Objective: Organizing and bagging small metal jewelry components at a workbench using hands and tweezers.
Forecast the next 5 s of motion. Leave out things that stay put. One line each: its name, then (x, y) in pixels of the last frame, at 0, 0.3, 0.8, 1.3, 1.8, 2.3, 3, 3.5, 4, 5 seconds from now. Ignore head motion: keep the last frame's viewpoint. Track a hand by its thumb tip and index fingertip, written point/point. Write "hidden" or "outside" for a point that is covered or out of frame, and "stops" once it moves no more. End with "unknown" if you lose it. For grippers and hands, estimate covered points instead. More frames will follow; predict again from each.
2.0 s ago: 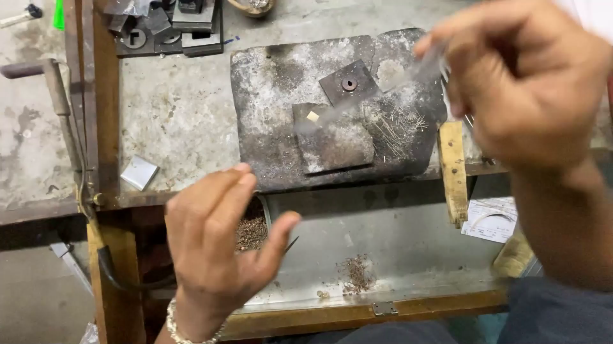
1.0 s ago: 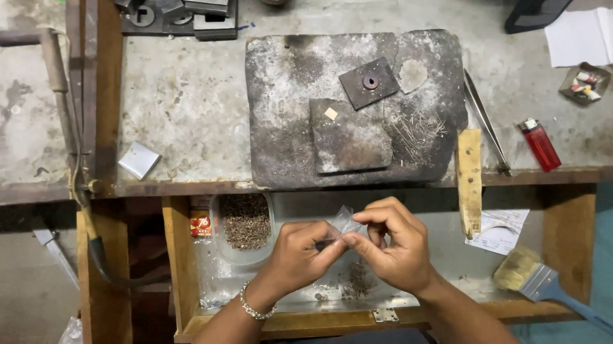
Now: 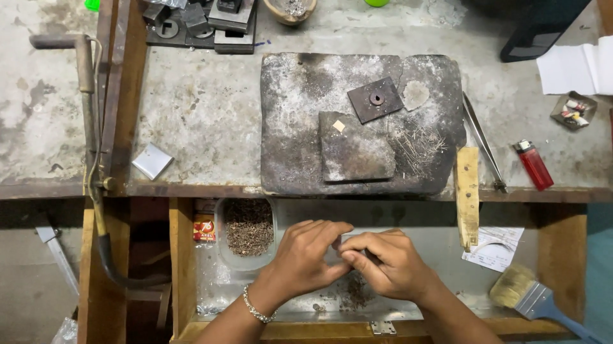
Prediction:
small clear plastic bag: (343, 242) (342, 243) (342, 246) (341, 248) (347, 247) (347, 252) (323, 235) (321, 238) (328, 241) (330, 240)
tiny gold metal square: (338, 125) (338, 125) (338, 125) (338, 125) (338, 125) (336, 161) (332, 224) hidden hidden hidden
white paper receipt: (494, 248) (494, 248) (494, 248) (494, 248) (494, 248) (494, 248) (494, 248) (494, 248) (494, 248) (409, 230)
left hand: (353, 254)/(349, 230) (336, 243)/(343, 232) (341, 251)/(342, 240) (349, 246)/(342, 240) (342, 248)/(343, 244) (341, 250)/(344, 248) (339, 229)/(330, 224) (340, 231)/(329, 226) (347, 236)/(338, 225) (346, 234)/(340, 223)
right hand: (347, 256)/(343, 248) (345, 254)/(336, 244) (338, 267)/(329, 259) (366, 248)/(363, 244) (346, 125)/(336, 118) (343, 120)/(342, 114) (337, 220)/(340, 220) (332, 230)/(319, 224) (415, 278)/(414, 262) (401, 231)/(439, 211)

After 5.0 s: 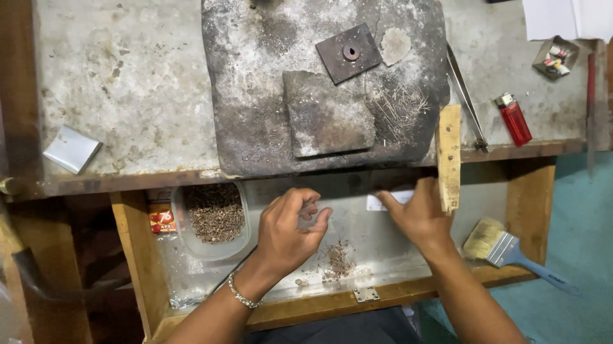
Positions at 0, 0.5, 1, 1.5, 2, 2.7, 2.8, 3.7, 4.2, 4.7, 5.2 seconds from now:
small clear plastic bag: (308, 217) (309, 208) (310, 208) (318, 211) (322, 213) (314, 212) (314, 212) (314, 212) (322, 223) (329, 226) (329, 229)
curved silver metal strip: hidden hidden hidden (350, 188) (328, 200) (314, 209) (314, 209) hidden hidden hidden hidden
bunch of thin silver wires: hidden hidden hidden hidden hidden hidden hidden (369, 190) (340, 209) (330, 221) (329, 223)
white paper receipt: (391, 198) (372, 185) stops
left hand: (324, 209)/(318, 198) (321, 206)/(315, 194) (323, 209)/(316, 194) (325, 214)/(321, 194) (322, 219)/(320, 194) (324, 214)/(321, 194) (325, 213)/(321, 193) (314, 222)/(307, 198) (318, 234)/(319, 206) (323, 235)/(323, 214) (322, 233)/(325, 215)
right hand: (380, 196)/(418, 172) (372, 194)/(380, 186) (381, 192)/(390, 192) (375, 182)/(376, 182) (343, 206)/(339, 202) (388, 187)/(394, 185) (391, 189)/(396, 190) (385, 190)/(386, 192) (371, 195)/(366, 199) (340, 212)/(339, 218) (337, 220)/(332, 219)

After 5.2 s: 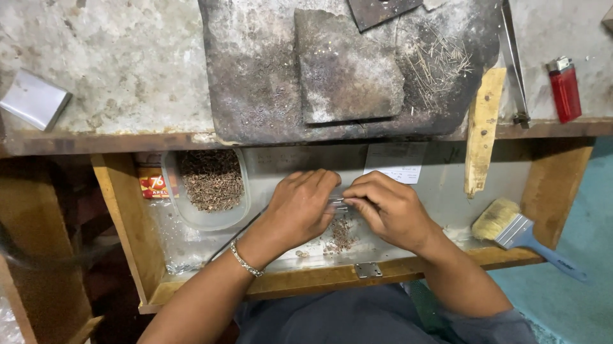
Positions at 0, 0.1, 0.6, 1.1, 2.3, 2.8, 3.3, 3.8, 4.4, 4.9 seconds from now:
small clear plastic bag: (337, 204) (338, 207) (338, 198) (328, 195) (318, 203) (287, 190) (287, 187) (292, 189) (299, 188) (312, 202)
bunch of thin silver wires: (338, 200) (350, 200) (349, 190) (340, 189) hidden hidden hidden hidden hidden hidden
white paper receipt: (395, 162) (395, 162) (395, 162) (395, 162) (392, 162) (396, 191) (377, 185) (389, 174) (452, 160) (453, 163)
left hand: (329, 209)/(334, 189) (331, 208)/(336, 190) (333, 206)/(339, 183) (337, 196)/(335, 177) (342, 193)/(333, 180) (317, 200)/(313, 168) (318, 195)/(314, 164) (323, 197)/(321, 166) (330, 196)/(324, 169) (335, 205)/(326, 168)
right hand: (347, 197)/(342, 195) (349, 201)/(341, 194) (368, 204)/(364, 167) (348, 216)/(370, 161) (419, 160)/(425, 145) (402, 155)/(414, 185) (388, 168)/(399, 179) (419, 152)/(419, 166) (506, 123)/(509, 129) (494, 147)/(503, 168)

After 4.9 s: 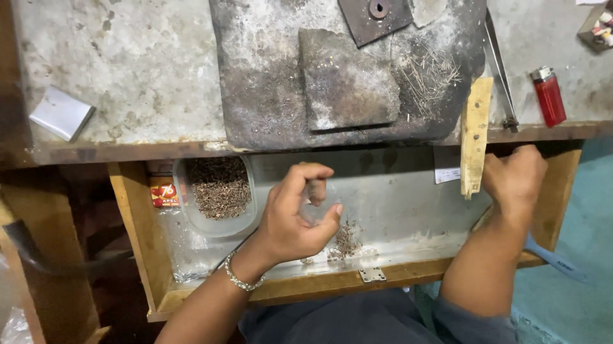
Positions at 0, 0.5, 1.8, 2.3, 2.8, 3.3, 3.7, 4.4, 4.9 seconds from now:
small clear plastic bag: (316, 205) (317, 206) (324, 216) (322, 214) (321, 213) (325, 217) (326, 218) (321, 218) (321, 214)
small gray stone slab: (348, 82) (348, 82) (348, 82) (348, 82) (347, 99) (337, 106) (333, 106) (328, 104) (335, 109)
left hand: (338, 208)/(329, 173) (340, 211)/(334, 180) (346, 225)/(345, 190) (346, 223)/(343, 191) (343, 224)/(342, 191) (345, 227)/(344, 193) (346, 228)/(344, 194) (342, 226)/(342, 193) (342, 224)/(340, 190)
right hand: (488, 153)/(497, 173) (487, 155)/(486, 167) (507, 128)/(532, 120) (398, 63)/(394, 60) (304, 36)/(303, 46) (274, 98)/(281, 87) (298, 61)/(346, 87) (309, 159)/(288, 100) (330, 156)/(294, 138)

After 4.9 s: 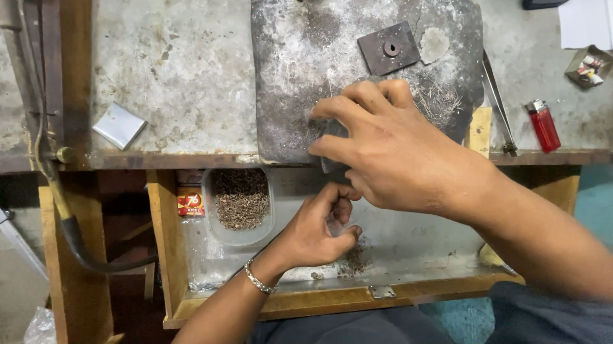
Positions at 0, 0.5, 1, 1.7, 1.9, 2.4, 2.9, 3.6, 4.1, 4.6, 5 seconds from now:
small clear plastic bag: (337, 223) (333, 206) (345, 209) (344, 197) (345, 195) (346, 195) (347, 194) (347, 194) (345, 193) stops
left hand: (357, 233)/(355, 201) (358, 206)/(338, 187) (366, 213)/(346, 184) (365, 207)/(337, 192) (367, 206)/(340, 197) (361, 218)/(358, 201) (360, 224)/(363, 201) (357, 224)/(368, 197) (356, 222)/(360, 201) (365, 222)/(364, 200) (353, 222)/(360, 201)
right hand: (350, 166)/(319, 150) (389, 185)/(352, 138) (348, 230)/(356, 203) (359, 220)/(359, 199) (360, 216)/(363, 190) (378, 205)/(382, 176) (352, 240)/(347, 137) (355, 242)/(356, 158) (349, 243)/(359, 176) (341, 230)/(350, 146) (346, 247)/(358, 174)

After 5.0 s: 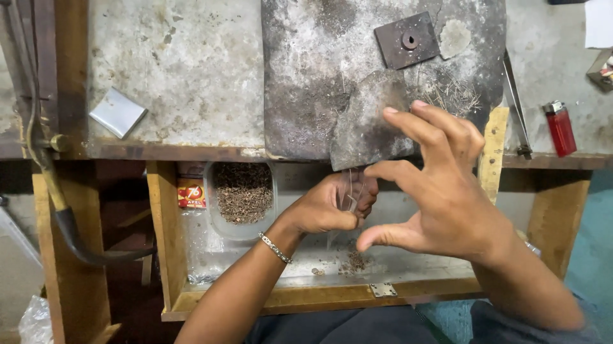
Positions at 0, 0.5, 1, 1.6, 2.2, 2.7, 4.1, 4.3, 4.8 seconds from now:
small clear plastic bag: (350, 193) (351, 194) (353, 194) (308, 195) (298, 193) (299, 193) (302, 194) (300, 194) (328, 232)
bunch of thin silver wires: (351, 187) (351, 188) (352, 188) (310, 190) (301, 190) (301, 190) (304, 192) (303, 192) (331, 228)
left hand: (361, 224)/(369, 202) (363, 223)/(371, 200) (363, 225)/(361, 211) (327, 229)/(333, 200) (313, 224)/(319, 199) (316, 223)/(324, 195) (318, 224)/(325, 200) (318, 224)/(318, 203) (339, 261)/(346, 234)
right hand: (356, 252)/(370, 176) (353, 241)/(369, 176) (366, 200)/(370, 174) (317, 255)/(307, 136) (303, 262)/(302, 169) (303, 252)/(290, 142) (313, 254)/(306, 179) (316, 255)/(312, 187) (341, 227)/(367, 231)

